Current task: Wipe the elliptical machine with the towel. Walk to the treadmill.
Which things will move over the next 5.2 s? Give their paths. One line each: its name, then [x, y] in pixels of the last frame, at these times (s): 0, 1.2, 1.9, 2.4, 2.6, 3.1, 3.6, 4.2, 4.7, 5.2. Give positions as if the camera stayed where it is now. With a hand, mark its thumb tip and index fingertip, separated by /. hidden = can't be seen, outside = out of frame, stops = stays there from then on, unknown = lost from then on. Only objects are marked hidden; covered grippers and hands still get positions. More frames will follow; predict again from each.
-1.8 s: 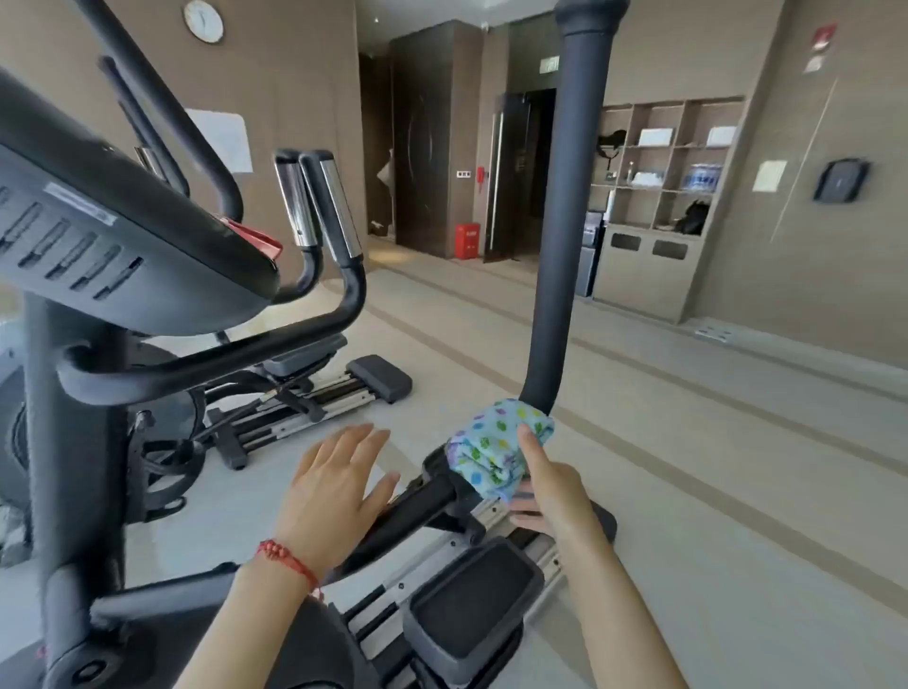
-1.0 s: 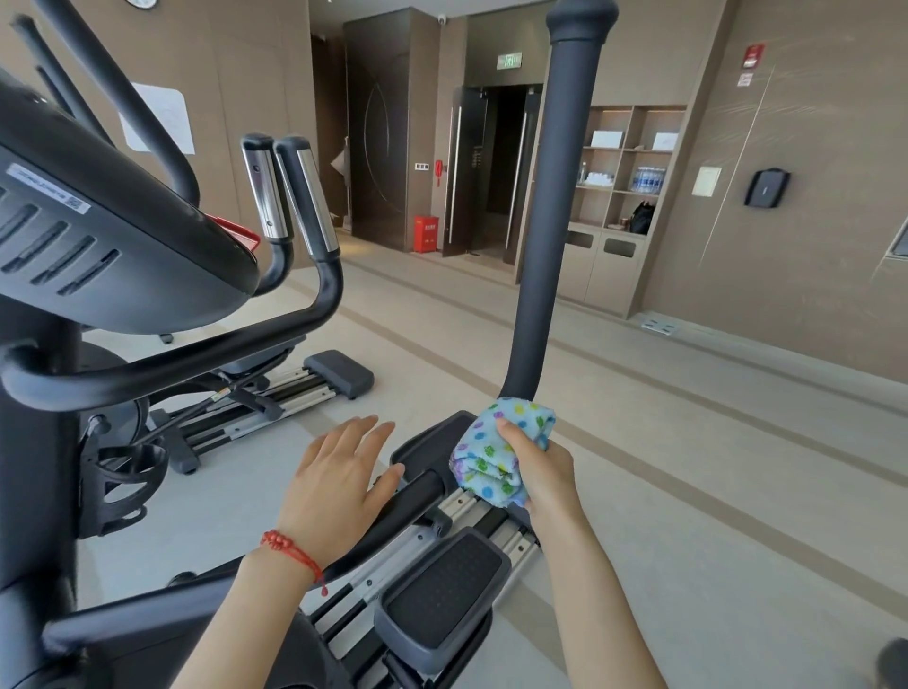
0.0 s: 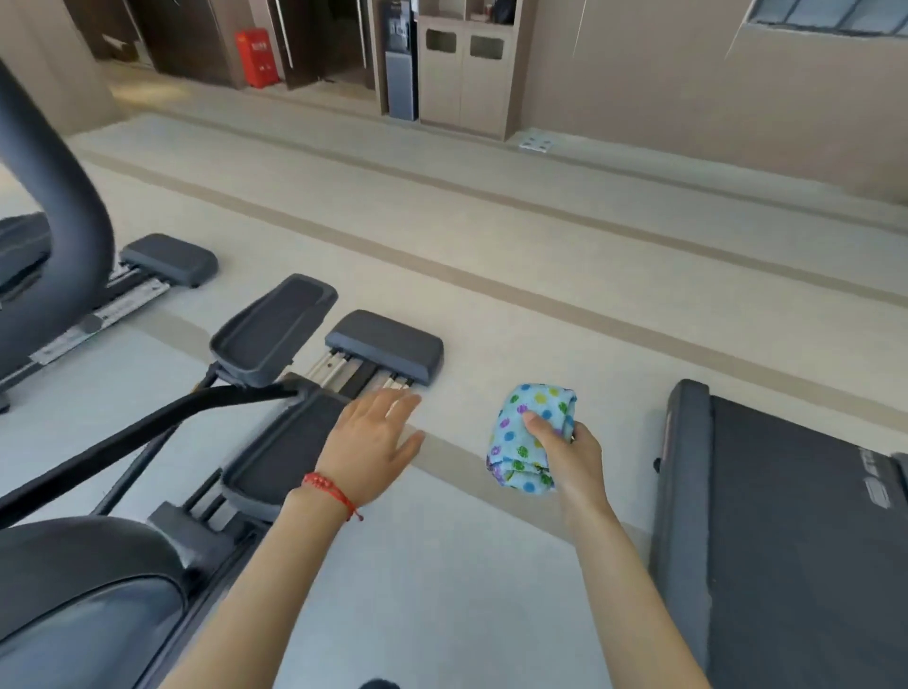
light blue polka-dot towel: [529, 438] [609, 264] [655, 191] [705, 184] [738, 186] [812, 206] [874, 222] outside outside outside
left hand: [418, 430]/[408, 410] [563, 241]/[551, 258] [624, 169]/[614, 185] [680, 160]/[669, 176] [715, 167]/[706, 179] [800, 184]/[801, 192] [885, 203]/[887, 214] outside outside outside
right hand: [521, 412]/[531, 416] [608, 254]/[610, 259] [656, 185]/[656, 189] [707, 180]/[708, 183] [741, 181]/[741, 185] [820, 200]/[815, 209] [887, 217]/[879, 228] outside outside outside

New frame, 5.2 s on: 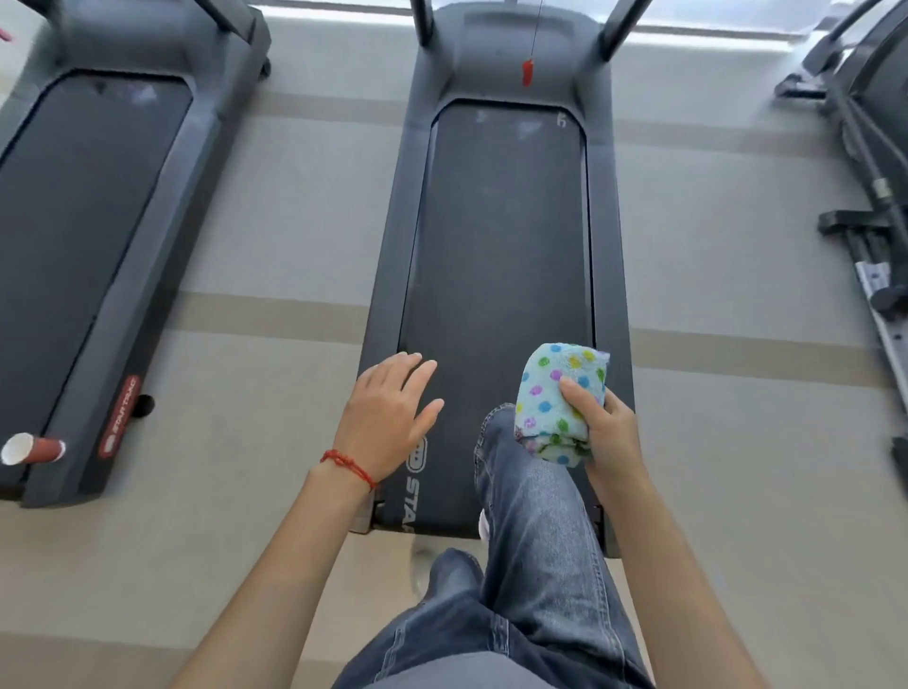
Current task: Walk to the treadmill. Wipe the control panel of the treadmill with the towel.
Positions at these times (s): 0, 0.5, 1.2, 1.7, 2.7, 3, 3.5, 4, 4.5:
light blue polka-dot towel: [559, 402] [677, 162] outside outside outside outside outside outside outside
left hand: [436, 396]/[423, 372] [547, 133]/[521, 127] outside outside outside outside outside outside outside
right hand: [555, 384]/[553, 380] [681, 130]/[669, 146] outside outside outside outside outside outside outside

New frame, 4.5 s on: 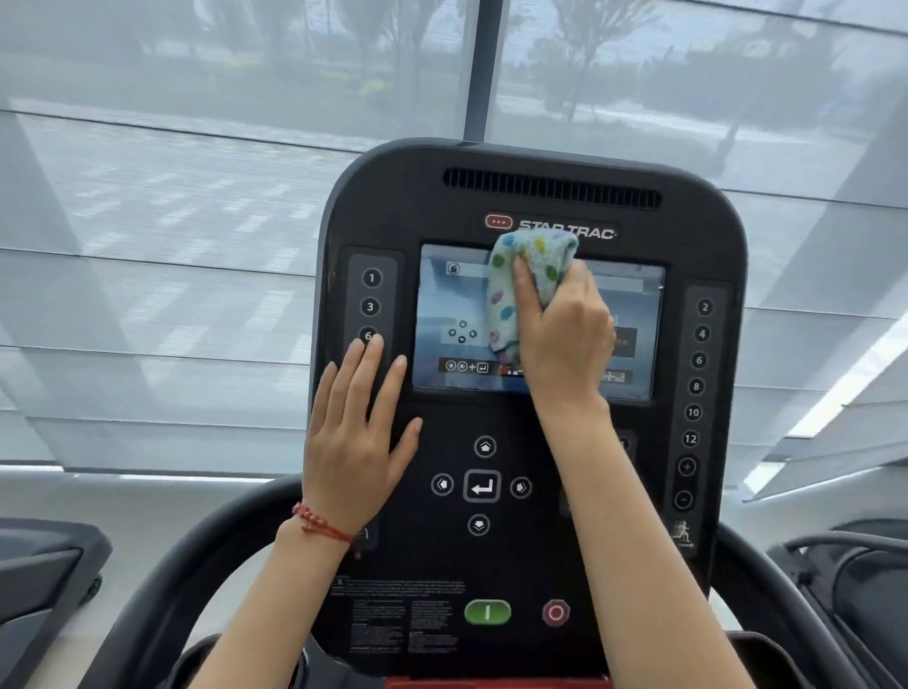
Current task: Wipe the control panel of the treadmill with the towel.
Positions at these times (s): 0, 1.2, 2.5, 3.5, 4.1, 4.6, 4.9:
light blue polka-dot towel: [522, 287] [491, 329] [433, 325] [369, 327] [540, 427] [396, 471] [438, 477]
left hand: [410, 401]/[395, 350] [398, 419]/[379, 373] [398, 418]/[381, 370] [351, 490]/[340, 437] [356, 489]/[352, 439] [340, 495]/[334, 444] [333, 503]/[326, 452]
right hand: [519, 258]/[547, 282] [484, 301]/[514, 326] [424, 305]/[455, 321] [362, 309]/[399, 319] [541, 405]/[563, 429] [390, 454]/[423, 471] [438, 456]/[466, 483]

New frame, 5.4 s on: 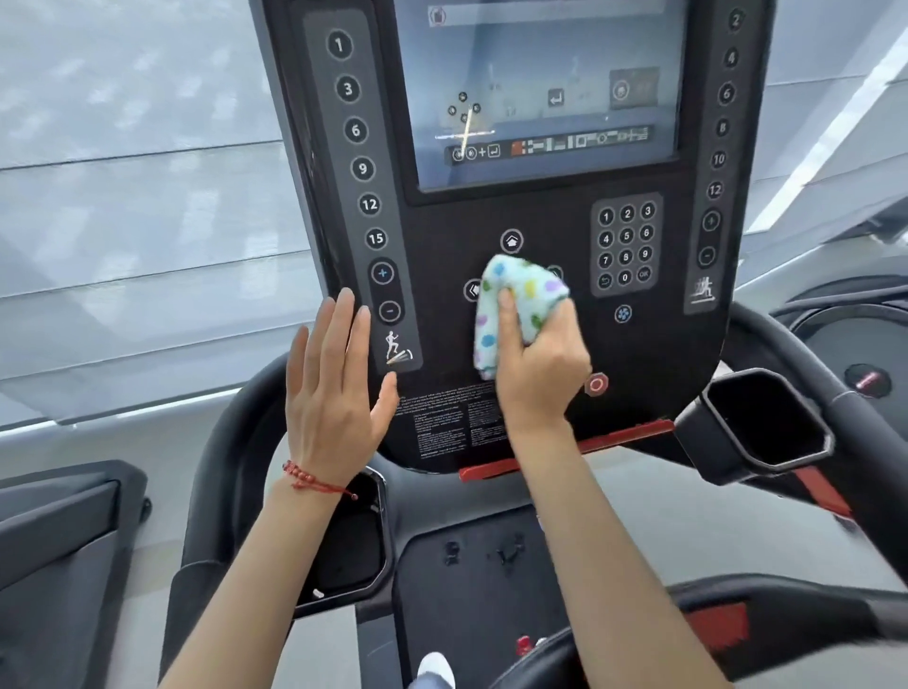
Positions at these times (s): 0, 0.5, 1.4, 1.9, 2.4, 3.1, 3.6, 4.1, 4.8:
light blue polka-dot towel: [514, 308] [562, 337] [603, 339] [610, 328] [679, 210] [694, 296] [696, 294] [742, 79] [752, 85]
left hand: [379, 358]/[355, 306] [380, 382]/[358, 331] [434, 363]/[434, 312] [490, 348]/[484, 299] [532, 334]/[528, 284] [552, 329]/[548, 275] [588, 295]/[587, 244] [590, 296]/[590, 243] [595, 292]/[595, 241]
right hand: [507, 286]/[527, 314] [570, 311]/[580, 338] [610, 310]/[621, 339] [614, 303]/[618, 337] [684, 181]/[693, 210] [697, 274]/[708, 297] [713, 264]/[704, 298] [760, 35]/[761, 65] [768, 35]/[763, 73]

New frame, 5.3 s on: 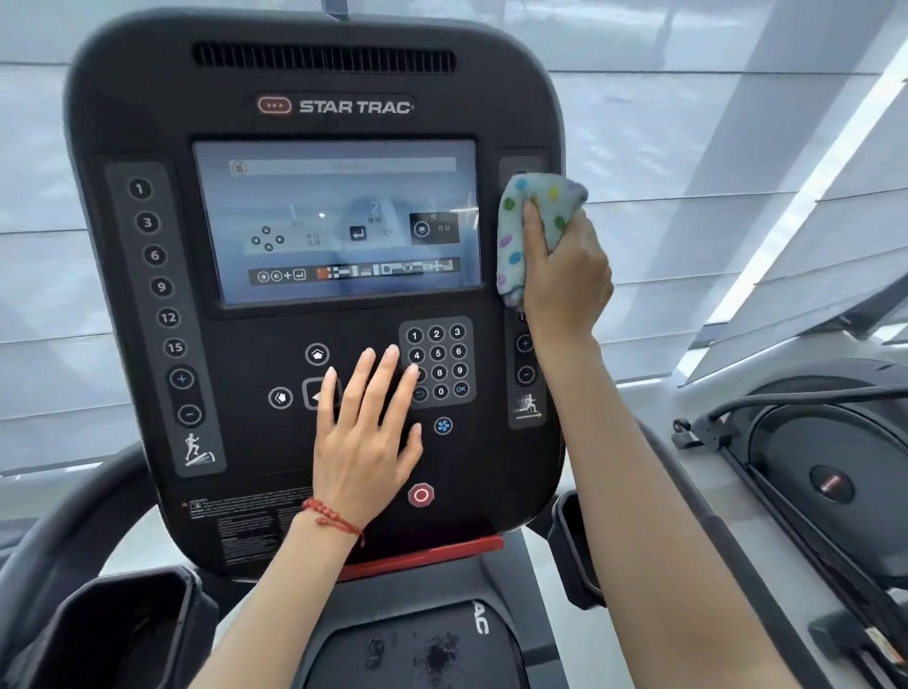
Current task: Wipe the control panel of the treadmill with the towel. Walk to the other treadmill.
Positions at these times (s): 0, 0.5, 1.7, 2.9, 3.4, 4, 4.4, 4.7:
light blue polka-dot towel: [533, 232] [548, 413] outside hidden hidden hidden hidden hidden
left hand: [409, 411]/[404, 359] [434, 468]/[420, 408] outside unknown
right hand: [533, 201]/[553, 219] [549, 380]/[557, 389] outside unknown

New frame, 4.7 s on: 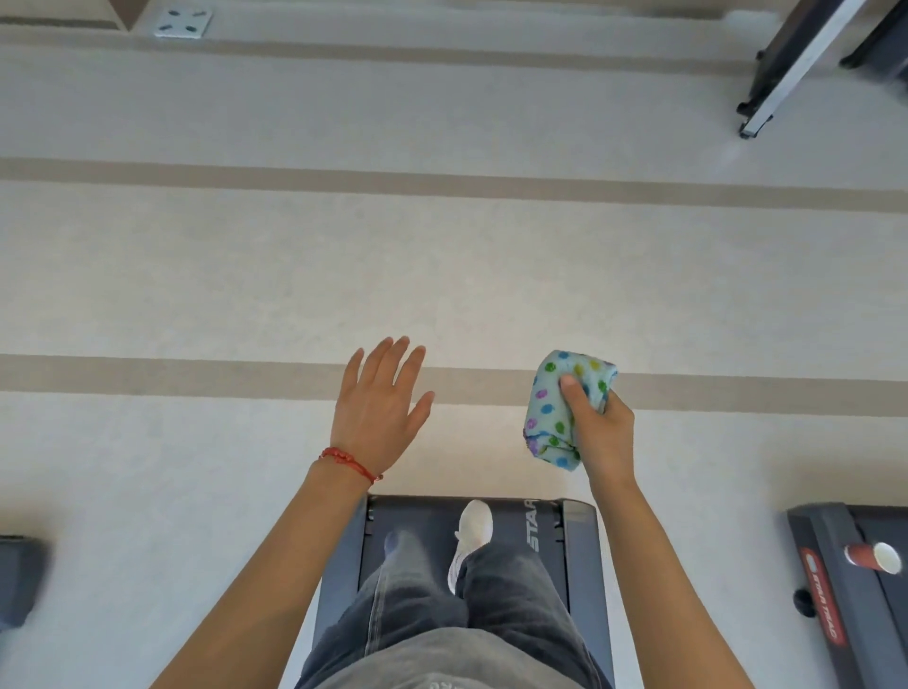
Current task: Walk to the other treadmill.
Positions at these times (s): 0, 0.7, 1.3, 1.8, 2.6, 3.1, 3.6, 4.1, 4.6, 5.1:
light blue polka-dot towel: [566, 408] [535, 277] [526, 219] [616, 191] [756, 200] [882, 218] outside outside outside outside
left hand: [425, 385]/[410, 354] [450, 253]/[440, 237] [463, 193]/[458, 185] [564, 156]/[560, 152] [737, 153]/[742, 154] [861, 173]/[866, 175] outside outside outside outside
right hand: [565, 374]/[562, 381] [536, 254]/[534, 261] [529, 202]/[528, 208] [623, 178]/[620, 183] [772, 194]/[766, 197] [900, 214]/[891, 215] outside outside outside outside

